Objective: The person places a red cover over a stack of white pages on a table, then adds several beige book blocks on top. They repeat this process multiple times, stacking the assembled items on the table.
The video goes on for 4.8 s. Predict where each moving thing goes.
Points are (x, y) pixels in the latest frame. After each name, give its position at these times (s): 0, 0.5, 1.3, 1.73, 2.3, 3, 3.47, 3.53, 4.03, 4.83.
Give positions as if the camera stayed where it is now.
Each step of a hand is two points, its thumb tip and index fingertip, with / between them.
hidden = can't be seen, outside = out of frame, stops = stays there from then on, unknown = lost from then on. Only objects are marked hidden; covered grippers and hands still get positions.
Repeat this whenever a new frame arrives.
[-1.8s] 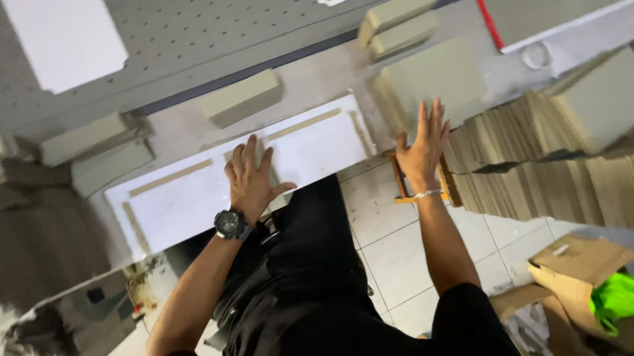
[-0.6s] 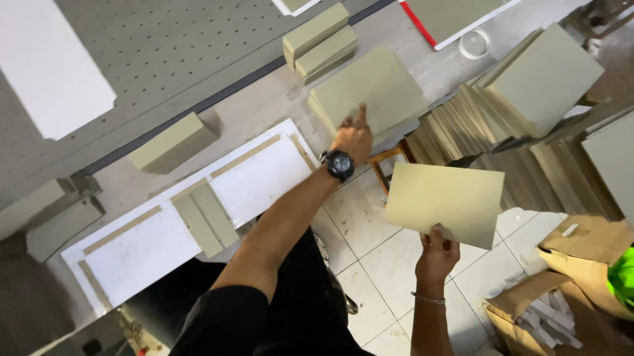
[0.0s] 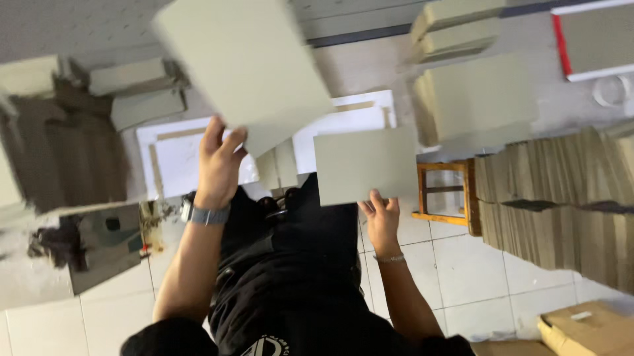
large grey cardboard panel: (367, 165) (343, 146) (324, 145) (324, 145) (336, 144) (328, 146) stops
large grey cardboard panel: (243, 64) (199, 173) (209, 169) (210, 170) (199, 166) (199, 167) (189, 170) (192, 172) (186, 174) (194, 171)
red cover sheet with white back: hidden hidden hidden hidden hidden hidden (57, 31) (57, 31) outside outside
left hand: (246, 132)/(240, 113) (228, 201)/(221, 200) (241, 195)/(238, 195) (241, 193)/(242, 195) (234, 152)/(224, 135) (243, 151)/(226, 129) (237, 158)/(217, 134) (235, 158)/(215, 133) (228, 157)/(208, 134) (211, 153)/(202, 128)
right hand: (375, 194)/(380, 194) (350, 167)/(357, 173) (241, 171)/(239, 149) (237, 167)/(235, 143) (312, 144)/(317, 123) (271, 141)/(281, 109) (106, 56)/(81, 12) (102, 48)/(72, 3) (108, 61)/(77, 16) outside

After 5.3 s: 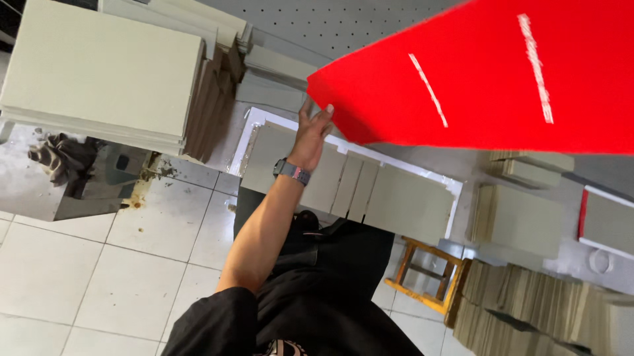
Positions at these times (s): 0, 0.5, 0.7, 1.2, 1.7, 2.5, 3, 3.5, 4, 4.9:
red cover sheet with white back: (485, 84) (381, 206) (362, 202) (355, 195) (359, 193) stops
left hand: (333, 102)/(307, 96) (259, 160)/(268, 142) (249, 155)/(263, 137) (247, 153)/(260, 133) (249, 152)/(260, 135) (247, 151)/(254, 136) (265, 155)/(257, 134) (278, 153)/(264, 133) (272, 151)/(264, 132) (272, 151)/(264, 133)

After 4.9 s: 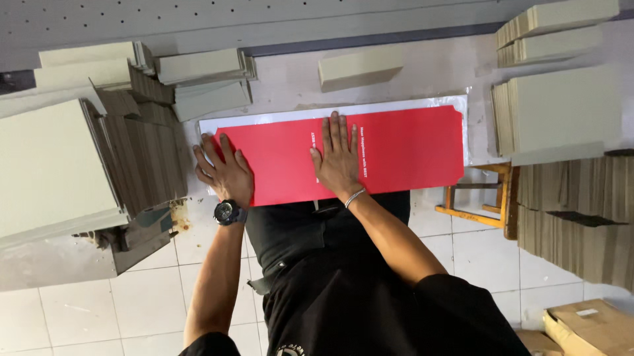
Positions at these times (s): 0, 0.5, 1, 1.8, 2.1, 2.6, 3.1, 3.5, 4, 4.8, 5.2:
red cover sheet with white back: (339, 155) (338, 160) (338, 162) outside stops
narrow grey cardboard strip: hidden hidden hidden (352, 67) (352, 67) (344, 63) (352, 62) (373, 136) (347, 164) (345, 151) (343, 148)
narrow grey cardboard strip: hidden hidden hidden hidden hidden hidden hidden (354, 144) (326, 160) (327, 153) (325, 154)
left hand: (237, 152)/(222, 138) (254, 164)/(219, 141) (244, 200)/(245, 187) outside (264, 20)/(264, 11) (232, 280)/outside unknown
right hand: (310, 152)/(324, 122) (309, 156)/(326, 120) (438, 179)/(428, 165) outside (397, 51)/(398, 17) (377, 75)/(373, 47) (381, 66)/(383, 41) (360, 160)/(371, 164) (352, 175)/(352, 182) (341, 152)/(343, 128) (358, 150)/(369, 122)

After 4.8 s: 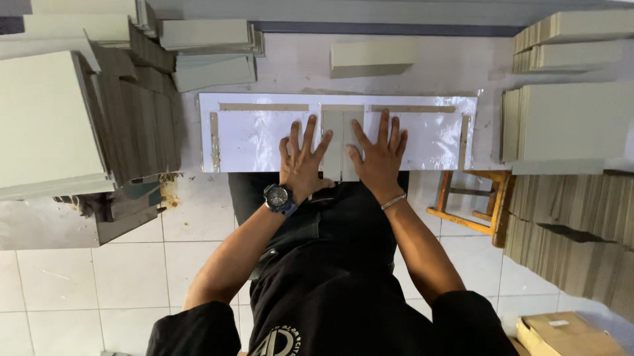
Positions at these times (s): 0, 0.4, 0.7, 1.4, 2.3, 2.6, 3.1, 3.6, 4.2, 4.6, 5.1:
large grey cardboard panel: (577, 121) (577, 121) (577, 121) (581, 139) (610, 257) (577, 248) (440, 171) (407, 139) stops
large grey cardboard panel: hidden hidden hidden hidden (573, 130) outside (341, 22) (253, 146) (263, 142) stops
left hand: (331, 185)/(329, 131) (331, 192)/(330, 131) (359, 172)/(352, 120) (489, 141)/(500, 119) (535, 176)/(548, 136) (633, 131)/outside (317, 79)/(316, 62) (268, 179)/(263, 176) (281, 171)/(277, 174) stops
right hand: (348, 145)/(353, 121) (366, 145)/(380, 117) (527, 165)/(570, 140) (540, 176)/(569, 160) (580, 282)/(582, 282) (559, 277)/(564, 275) (436, 206)/(440, 204) (404, 167)/(412, 166) (412, 164)/(408, 169) (400, 177)/(400, 181) (373, 140)/(382, 119)

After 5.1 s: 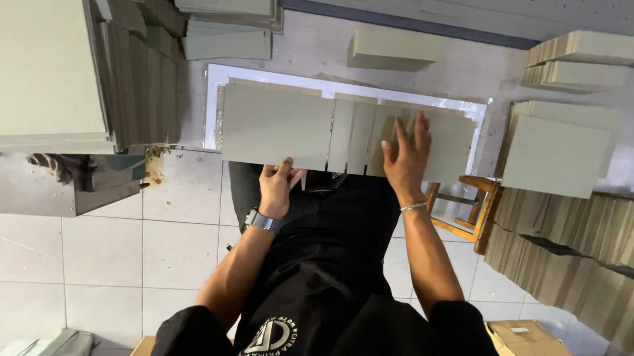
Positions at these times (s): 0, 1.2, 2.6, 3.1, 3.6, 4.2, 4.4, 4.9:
red cover sheet with white back: hidden hidden hidden (590, 56) (378, 148) (350, 149) stops
left hand: (290, 159)/(286, 164) (316, 122)/(302, 87) (320, 109)/(297, 72) (390, 81)/(380, 57) (237, 121)/(235, 99) (225, 116)/(226, 92) (223, 115)/(226, 92) (224, 115)/(231, 90)
right hand: (385, 139)/(397, 120) (408, 123)/(439, 99) unknown

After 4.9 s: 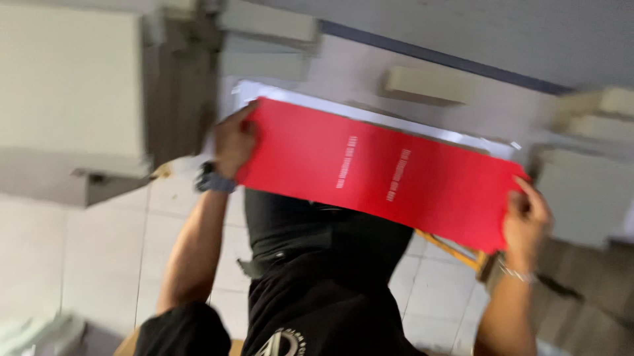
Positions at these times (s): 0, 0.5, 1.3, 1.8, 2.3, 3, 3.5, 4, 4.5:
narrow grey cardboard strip: hidden hidden hidden hidden hidden hidden hidden (418, 153) outside
narrow grey cardboard strip: hidden hidden hidden hidden hidden hidden hidden (391, 148) outside
large grey cardboard panel: hidden hidden hidden hidden hidden hidden hidden (501, 176) outside
large grey cardboard panel: hidden hidden hidden hidden hidden hidden hidden (307, 151) outside
red cover sheet with white back: (373, 169) (376, 165) (372, 164) (371, 164) (371, 168) (370, 165) (371, 163) (404, 143) outside
left hand: (248, 125)/(257, 100) (247, 125)/(251, 103) (274, 120)/(253, 99) (270, 122)/(252, 100) (269, 121)/(257, 103) (270, 121)/(254, 96) (267, 181)/(265, 150) (227, 129)/(220, 113) outside
right hand: (517, 195)/(516, 179) (498, 175)/(497, 159) (436, 149)/(474, 136) (366, 157)/(389, 130) (385, 159)/(417, 137) (328, 151)/(360, 121) (442, 208)/(464, 186) (560, 182)/(583, 184) outside

